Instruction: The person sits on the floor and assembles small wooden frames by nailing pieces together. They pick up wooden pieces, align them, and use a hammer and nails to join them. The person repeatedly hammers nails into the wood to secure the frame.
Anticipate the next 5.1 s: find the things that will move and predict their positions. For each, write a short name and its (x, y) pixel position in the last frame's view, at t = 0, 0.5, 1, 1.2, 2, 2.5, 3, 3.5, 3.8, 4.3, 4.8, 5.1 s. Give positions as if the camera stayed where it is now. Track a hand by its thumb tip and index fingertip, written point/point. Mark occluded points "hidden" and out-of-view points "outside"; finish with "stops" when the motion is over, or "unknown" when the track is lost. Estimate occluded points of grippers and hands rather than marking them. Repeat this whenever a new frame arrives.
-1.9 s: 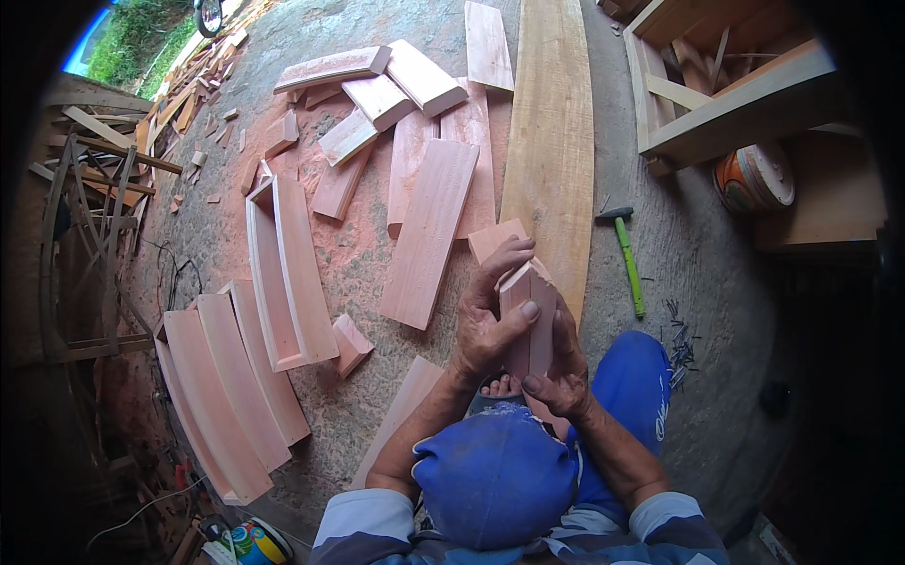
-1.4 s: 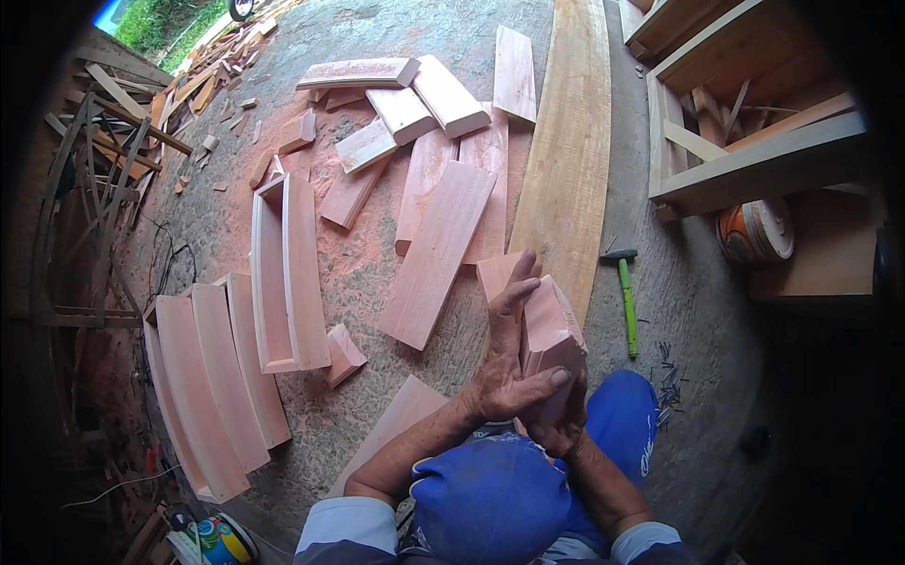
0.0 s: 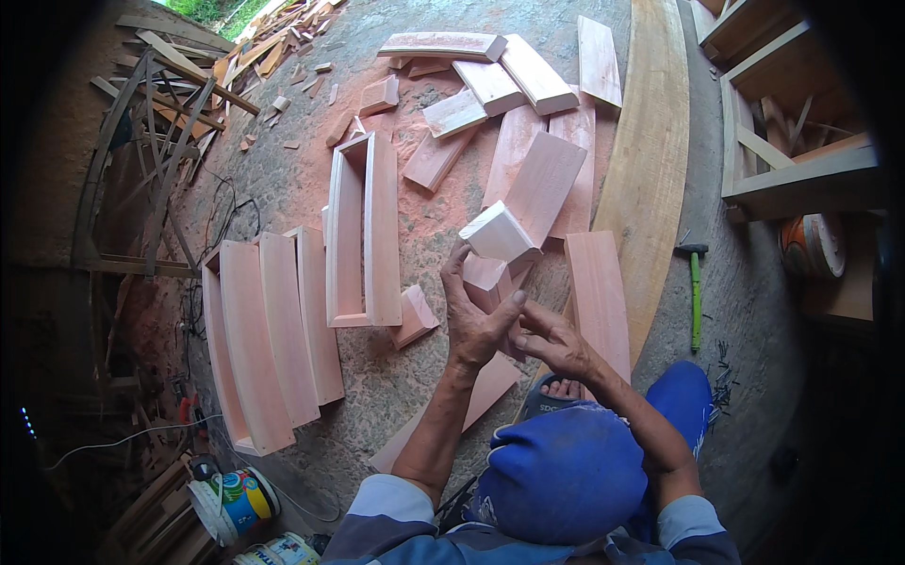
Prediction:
green-handled hammer: (696, 285) (696, 285) (696, 285) (696, 285) (696, 285) (696, 285) (690, 275) (701, 262) (697, 264) (675, 276) stops
short pink wooden block: (486, 282) (575, 323) (607, 205) (647, 207) (638, 223) (643, 229) (646, 228) (634, 224) (632, 224) (636, 225) stops
long flat pink board: (600, 314) (600, 314) (590, 331) (591, 354) (588, 363) stops
small steel nail: hidden hidden hidden hidden hidden (699, 298) (661, 254) (653, 247) (653, 246) (655, 247) (657, 251) hidden
left hand: (520, 293)/(467, 246) (544, 316)/(534, 279) (589, 221)/(578, 202) (623, 222)/(624, 203) (616, 248)/(621, 236) (672, 296)/(675, 294) (650, 249)/(650, 248) (646, 246)/(647, 240) (646, 248)/(647, 241) (647, 256)/(652, 245) (646, 257)/(651, 247) (640, 267)/(655, 226)
right hand: (511, 337)/(510, 287) (589, 296)/(583, 294) (569, 364)/(584, 312) (571, 387)/(583, 340) (697, 365)/(703, 367) (698, 298)/(697, 294) (680, 305)/(694, 291) (686, 303)/(693, 295) (699, 307)/(706, 287) (678, 310)/(691, 279) stops

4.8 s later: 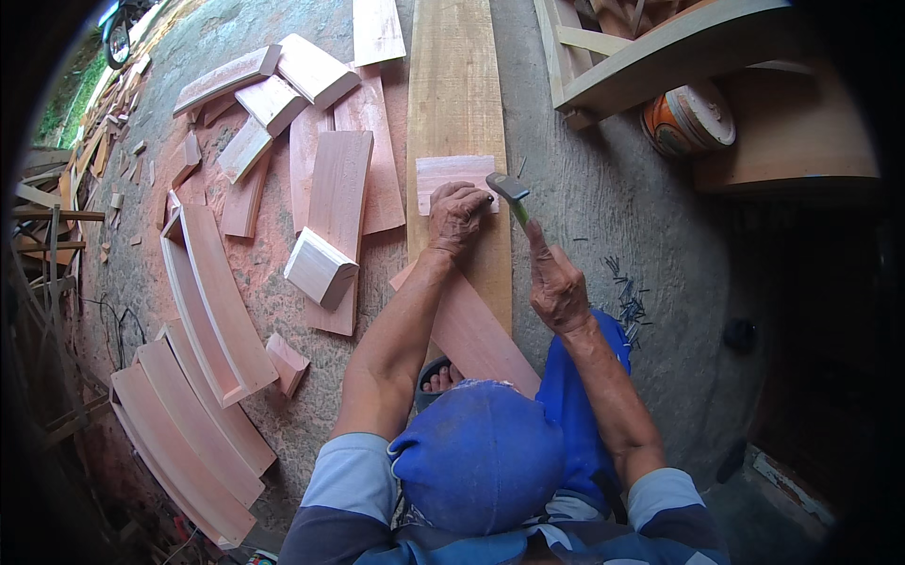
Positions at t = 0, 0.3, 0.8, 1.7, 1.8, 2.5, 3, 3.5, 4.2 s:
green-handled hammer: (519, 212) (522, 208) (492, 208) (491, 196) (491, 192) (473, 216) (467, 225) (513, 209) (494, 203)
short pink wooden block: (457, 182) (461, 181) (436, 183) (438, 180) (433, 183) (439, 181) stops
small steel nail: (489, 198) hidden hidden (467, 198) (467, 198) (467, 198) (467, 198) (467, 198) hidden
left hand: (485, 205)/(486, 193) (482, 218)/(483, 169) (465, 224)/(457, 169) (454, 212)/(460, 166) (456, 212)/(460, 166) (445, 208)/(458, 169) (454, 201)/(457, 166) (467, 201)/(453, 152) (476, 199)/(448, 149)
right hand: (536, 260)/(527, 219) (538, 256)/(530, 217) (522, 251)/(507, 213) (527, 247)/(499, 207) (523, 246)/(501, 208) (488, 266)/(478, 230) (481, 273)/(474, 237) (527, 254)/(527, 214) (518, 248)/(508, 205)

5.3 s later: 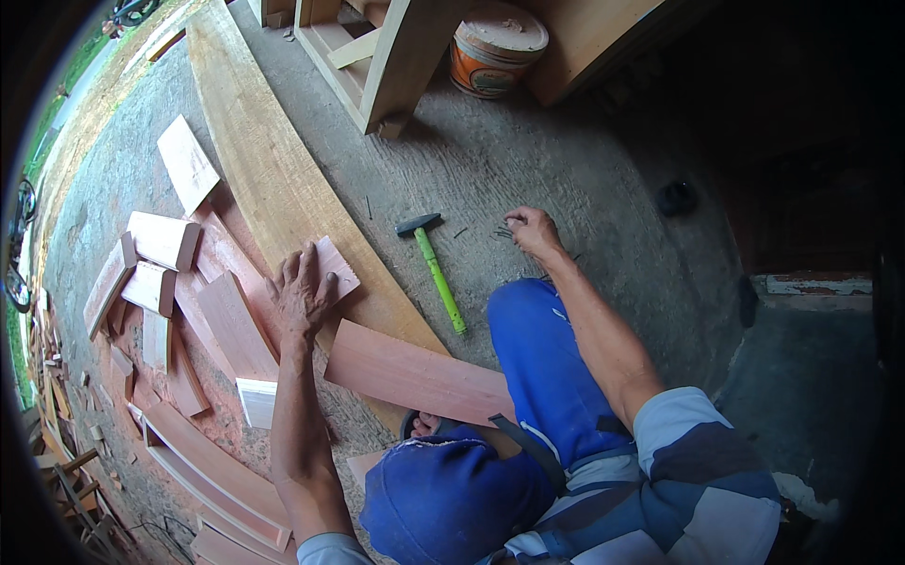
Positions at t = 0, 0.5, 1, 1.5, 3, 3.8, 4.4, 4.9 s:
green-handled hammer: (433, 263) (433, 263) (433, 263) (433, 263) (345, 238) (339, 240) (326, 253) (432, 231)
small steel nail: hidden hidden (403, 224) (314, 243) (317, 248) (283, 299) stops
left hand: (330, 278)/(304, 247) (327, 274)/(305, 246) (320, 255)/(312, 242) (322, 251)/(316, 244) (330, 248)/(326, 240) (319, 247)/(318, 240) (315, 251)/(316, 243) (353, 272)/(327, 242)
right hand: (504, 225)/(501, 221) (530, 235)/(535, 236) (423, 213)/(421, 215) (331, 233)/(332, 231) (384, 257)/(362, 223) (389, 263)/(354, 234) (377, 272)/(340, 242) (430, 248)/(430, 229)

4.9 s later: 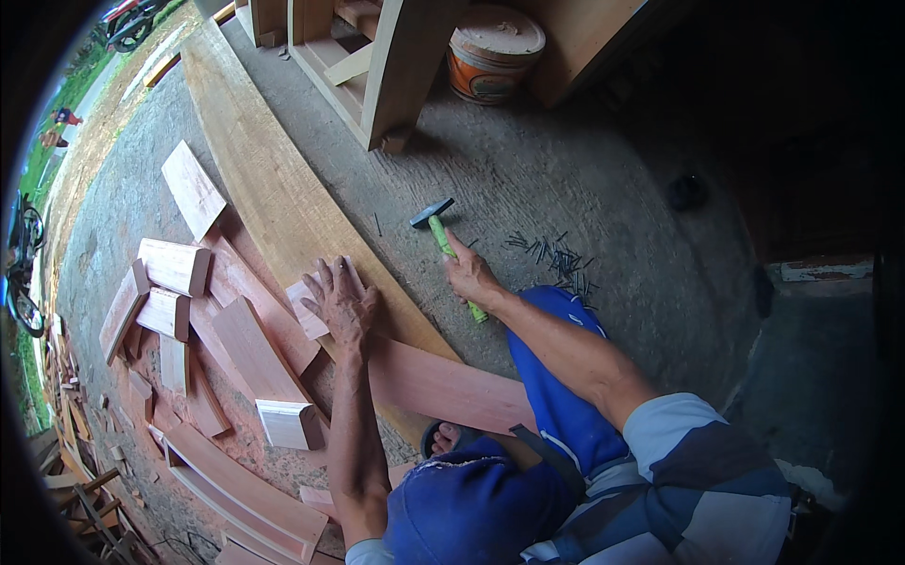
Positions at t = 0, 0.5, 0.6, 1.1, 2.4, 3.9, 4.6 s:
green-handled hammer: (445, 246) (445, 255) (445, 255) (445, 255) (445, 255) (447, 260) (316, 247)
short pink wooden block: (324, 297) (332, 291) (325, 287) (324, 277) stops
small steel nail: hidden hidden hidden (541, 246) (332, 238) (330, 251) (330, 244)
left hand: (369, 289)/(341, 261) (347, 286)/(300, 279) (360, 281)/(301, 270) (328, 308)/(332, 260) (331, 261)/(311, 246) (333, 255)/(330, 248) (333, 249)/(328, 239)
right hand: (444, 263)/(444, 242) (533, 244)/(542, 231) (531, 250)/(543, 233) (535, 251)/(545, 238) (336, 236)/(339, 235) (447, 254)/(455, 235) (377, 266)/(341, 237)

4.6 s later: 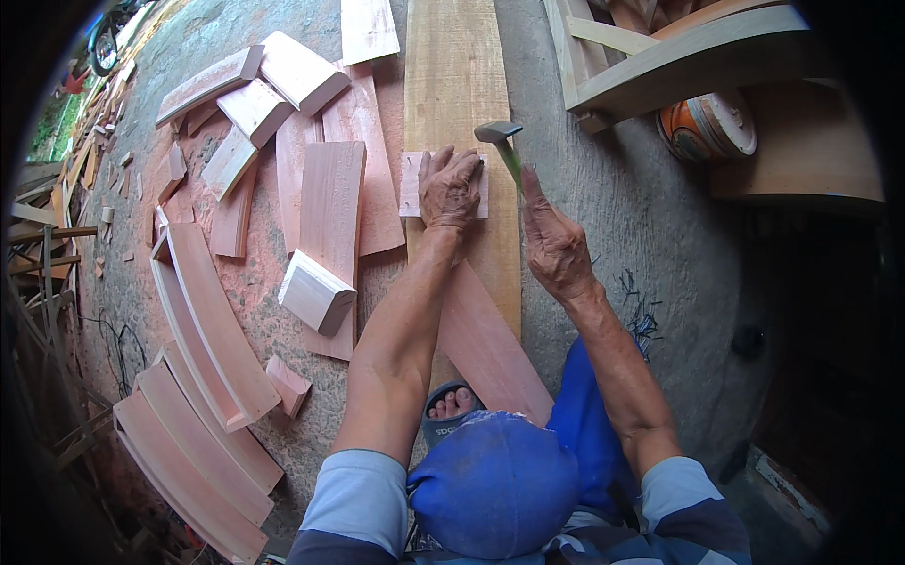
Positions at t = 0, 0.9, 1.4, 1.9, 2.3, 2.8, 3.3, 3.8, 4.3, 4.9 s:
green-handled hammer: (512, 162) (503, 165) (571, 239) (570, 243) (570, 243) (570, 243) (570, 243) (570, 243) (570, 246) (516, 206)
small steel nail: hidden hidden hidden hidden (640, 279) (488, 194) (479, 194) stops
left hand: (478, 168)/(478, 157) (469, 168)/(469, 154) (486, 199)/(468, 148) (477, 221)/(451, 176) (476, 210)/(452, 166) (468, 196)/(470, 184) (469, 197)/(471, 183) (474, 200)/(475, 187) stops
right hand: (524, 217)/(521, 169) (523, 221)/(527, 168) (565, 249)/(571, 227) (643, 296)/(645, 297) (640, 272)/(638, 274) (493, 187)/(491, 188) (488, 189)/(486, 189) (486, 192)/(486, 191) (545, 224)/(558, 211) (526, 243)/(534, 199)

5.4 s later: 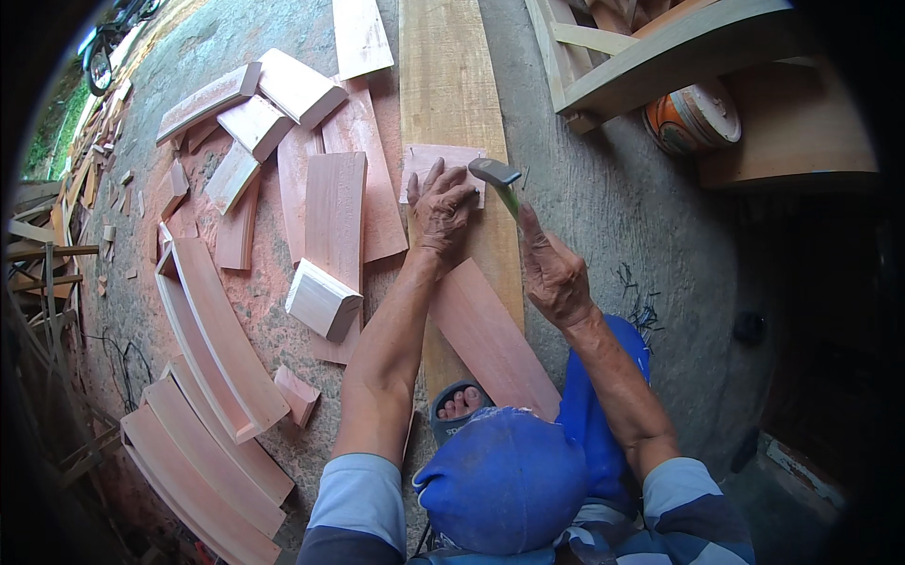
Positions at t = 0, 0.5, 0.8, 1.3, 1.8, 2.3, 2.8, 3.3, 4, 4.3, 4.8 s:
green-handled hammer: (509, 201) (504, 188) (515, 208) (560, 250) (549, 261) stops
short pink wooden block: (443, 175) (440, 176) (448, 173) (452, 173) (470, 178) (630, 190) stops
short pale bevelled wooden block: (322, 301) (322, 301) (322, 301) (312, 293) (319, 296) (432, 212) (441, 196) (456, 194) (448, 207) stops
small steel nail: (412, 153) (412, 153) (412, 153) (412, 153) (434, 156) hidden hidden hidden hidden hidden hidden
small steel nail: (477, 158) (477, 158) (477, 158) (477, 158) (502, 155) hidden hidden hidden hidden hidden hidden
small steel nail: hidden hidden hidden hidden hidden hidden hidden (622, 282) (487, 178) (484, 177) (479, 178)
left hand: (475, 200)/(478, 191) (457, 189)/(458, 166) (465, 188)/(468, 164) (388, 280)/(333, 251) (333, 292)/(288, 270) (359, 202)/(422, 182) (402, 185)/(379, 177) (482, 216)/(452, 164) (463, 193)/(465, 173) (461, 193)/(465, 173) (467, 190)/(472, 175)
right hand: (526, 247)/(523, 203) (531, 233)/(526, 184) (534, 247)/(532, 203) (563, 245)/(571, 218) (507, 187)/(516, 189) (646, 267)/(647, 262) (614, 283)/(617, 287) (619, 278)/(616, 277) (490, 178)/(493, 176) stops

